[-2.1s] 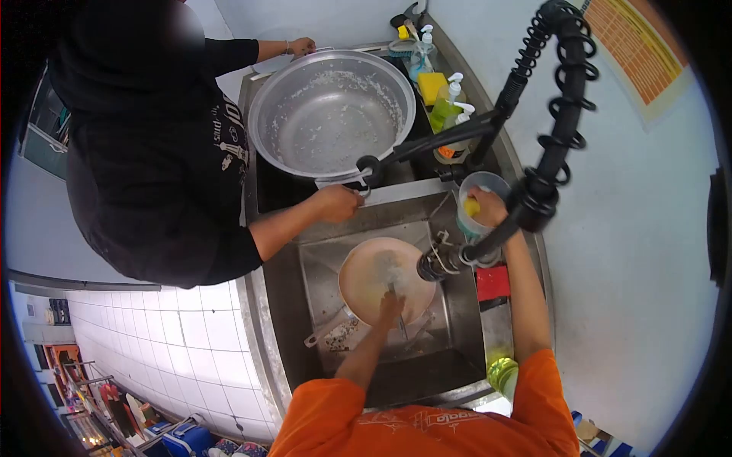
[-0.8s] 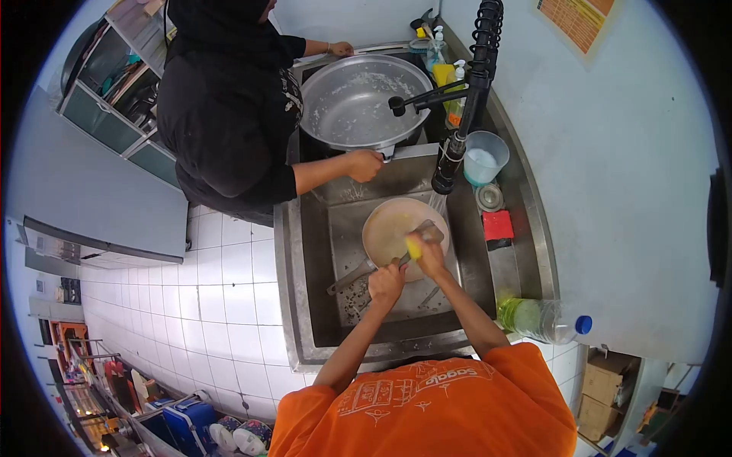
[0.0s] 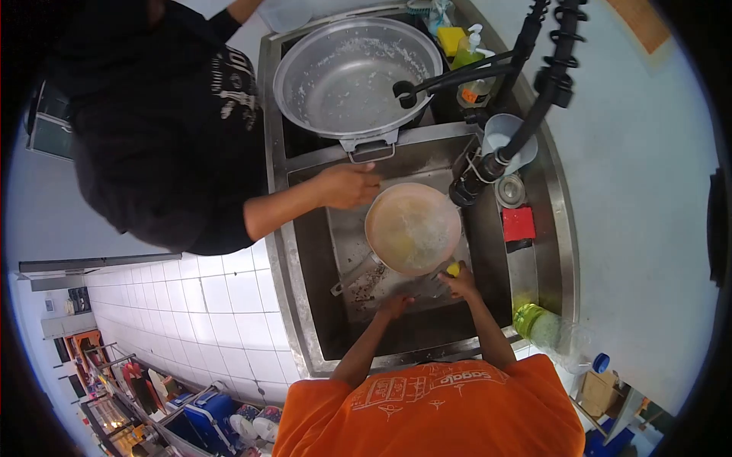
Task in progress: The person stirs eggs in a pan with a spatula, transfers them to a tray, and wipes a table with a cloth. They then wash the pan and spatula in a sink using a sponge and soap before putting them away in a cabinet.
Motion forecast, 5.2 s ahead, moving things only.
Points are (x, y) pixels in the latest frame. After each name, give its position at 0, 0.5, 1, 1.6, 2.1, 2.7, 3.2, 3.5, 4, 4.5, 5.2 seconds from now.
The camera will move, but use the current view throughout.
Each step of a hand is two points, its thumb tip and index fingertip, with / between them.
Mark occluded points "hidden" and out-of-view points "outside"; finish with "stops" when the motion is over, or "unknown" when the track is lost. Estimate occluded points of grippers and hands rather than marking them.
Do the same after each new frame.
pink frying pan: (413, 228) (410, 224) (416, 232) (420, 231) (419, 231) (420, 234) (420, 233) (418, 232) (417, 235) (420, 237) (426, 236)
yellow sponge: (454, 270) (381, 243) (412, 264) (431, 200) (436, 255) (434, 199) (383, 233) (380, 233) (387, 251) (409, 215) (420, 237)
slotted spatula: (419, 298) (392, 283) stops
left hand: (413, 298)/(408, 297) (364, 275)/(359, 265) (371, 281)/(359, 269) (376, 285)/(371, 270) (389, 281)/(381, 269) (393, 283)/(382, 269) (390, 283)/(378, 270) (388, 283)/(379, 270) (388, 287)/(378, 275) (392, 289)/(383, 275) (400, 286)/(388, 276)
right hand: (444, 274)/(455, 265) (383, 245)/(387, 235) (418, 260)/(419, 252) (424, 208)/(422, 206) (440, 254)/(443, 243) (423, 194)/(432, 198) (382, 234)/(385, 225) (378, 231)/(381, 225) (389, 251)/(385, 244) (411, 215)/(410, 202) (424, 239)/(422, 229)

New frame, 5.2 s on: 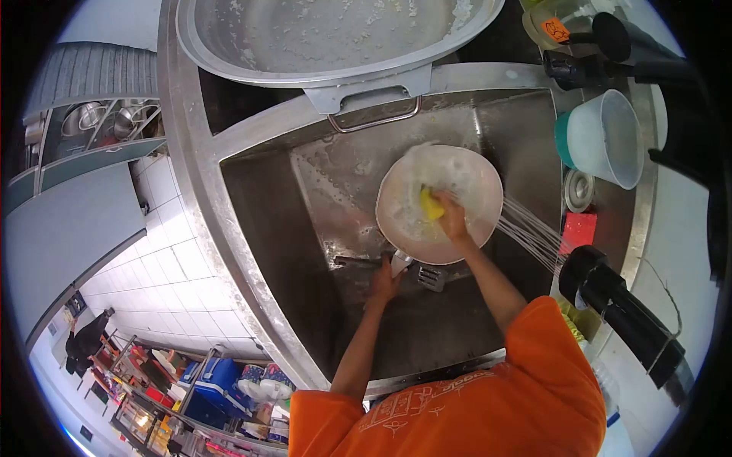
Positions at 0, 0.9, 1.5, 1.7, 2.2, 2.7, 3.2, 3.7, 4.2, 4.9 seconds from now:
pink frying pan: (439, 205) (439, 206) (439, 206) (439, 206) (439, 206) (439, 206) (439, 206) (439, 206) (438, 203) (456, 244)
yellow sponge: (431, 205) (439, 227) (436, 222) (434, 225) (451, 210) (447, 219) (460, 198) (513, 203) (608, 254) hidden
left hand: (406, 270)/(389, 256) (424, 229)/(423, 222) (428, 234)/(426, 225) (424, 225)/(421, 217) (423, 235)/(418, 230) (428, 236)/(424, 223) (442, 209)/(435, 206) (488, 177)/(496, 177) (422, 265)/(426, 257) (452, 273)/(458, 257)
right hand: (437, 207)/(435, 195) (443, 231)/(441, 213) (435, 226)/(431, 209) (431, 220)/(425, 207) (453, 221)/(454, 198) (447, 225)/(448, 203) (454, 211)/(455, 188) (519, 229)/(540, 200) (619, 257)/(640, 243) (485, 211)/(493, 197)

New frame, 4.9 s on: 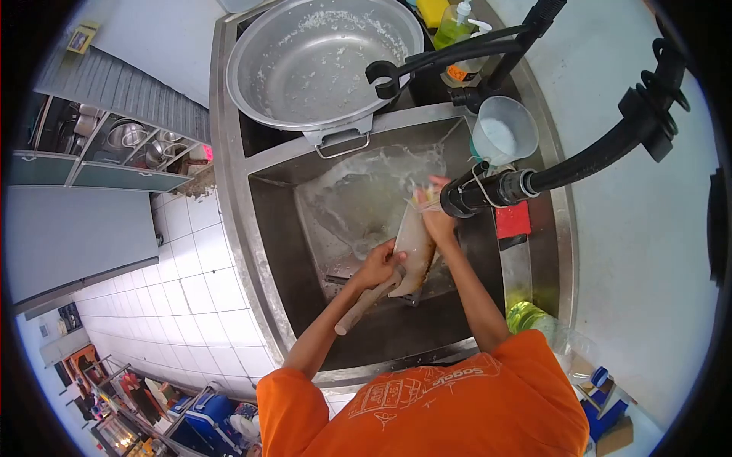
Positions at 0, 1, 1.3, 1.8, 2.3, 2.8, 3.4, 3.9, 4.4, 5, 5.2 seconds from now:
pink frying pan: (414, 246) (386, 247) (393, 226) (395, 216) (394, 203) stops
yellow sponge: hidden hidden hidden (512, 107) (493, 131) stops
slotted spatula: (377, 289) (377, 289) (377, 289) (377, 289) (377, 289) (377, 289) (377, 289) (396, 280) hidden hidden hidden
left hand: (406, 257)/(410, 247) (365, 224)/(381, 231) (412, 233)/(406, 238) (432, 250)/(420, 240) (410, 248)/(409, 242) (422, 197)/(423, 202) (424, 184)/(441, 182) (361, 345)/(373, 335) (302, 342)/(314, 334) (213, 231)/(223, 233) (113, 141)/(125, 131)
right hand: (419, 202)/(423, 192) (413, 213)/(400, 216) (417, 255)/(419, 251) (520, 128)/(537, 95) (435, 205)/(446, 178) (426, 202)/(437, 177) (471, 195)/(455, 181) (399, 291)/(411, 279) (371, 295)/(387, 294) (278, 197)/(300, 187) (184, 157)/(203, 137)

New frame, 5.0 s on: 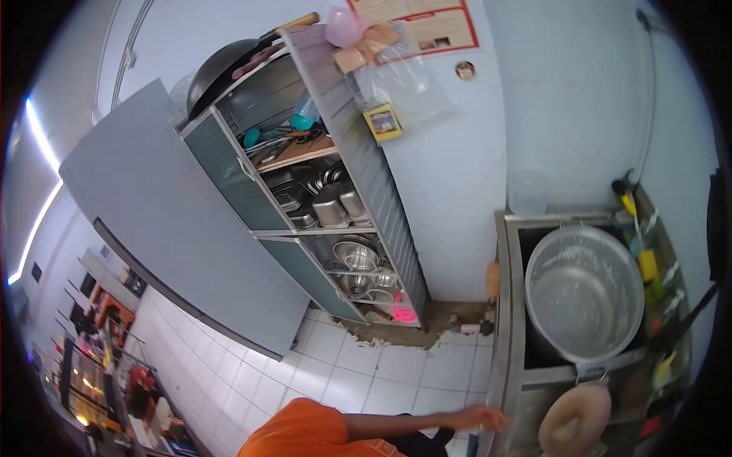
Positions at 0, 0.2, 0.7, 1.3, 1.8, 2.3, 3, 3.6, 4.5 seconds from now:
slotted spatula: hidden hidden hidden hidden hidden (618, 442) (616, 417) (612, 415) (360, 227)
translucent plastic jug: (308, 107) (308, 107) (303, 92) (311, 95) hidden hidden hidden hidden (272, 99)
white rice paddle: hidden hidden hidden hidden hidden hidden (324, 198) (286, 228) (296, 261)
left hand: (493, 421)/(498, 425) (429, 289)/(441, 287) (291, 103)/(287, 99) (308, 111)/(306, 111) (323, 167)/(322, 172) (334, 173)/(327, 170) (303, 215)/(300, 212) (284, 239)/(280, 238) (287, 260)/(288, 257)
right hand: (541, 406)/(554, 401) (514, 357)/(528, 346) (437, 274)/(450, 266) (453, 280)/(463, 276) (547, 367)/(552, 365) (615, 438)/(616, 441) (641, 416)/(641, 406) (644, 417)/(645, 404) (314, 171)/(320, 162)

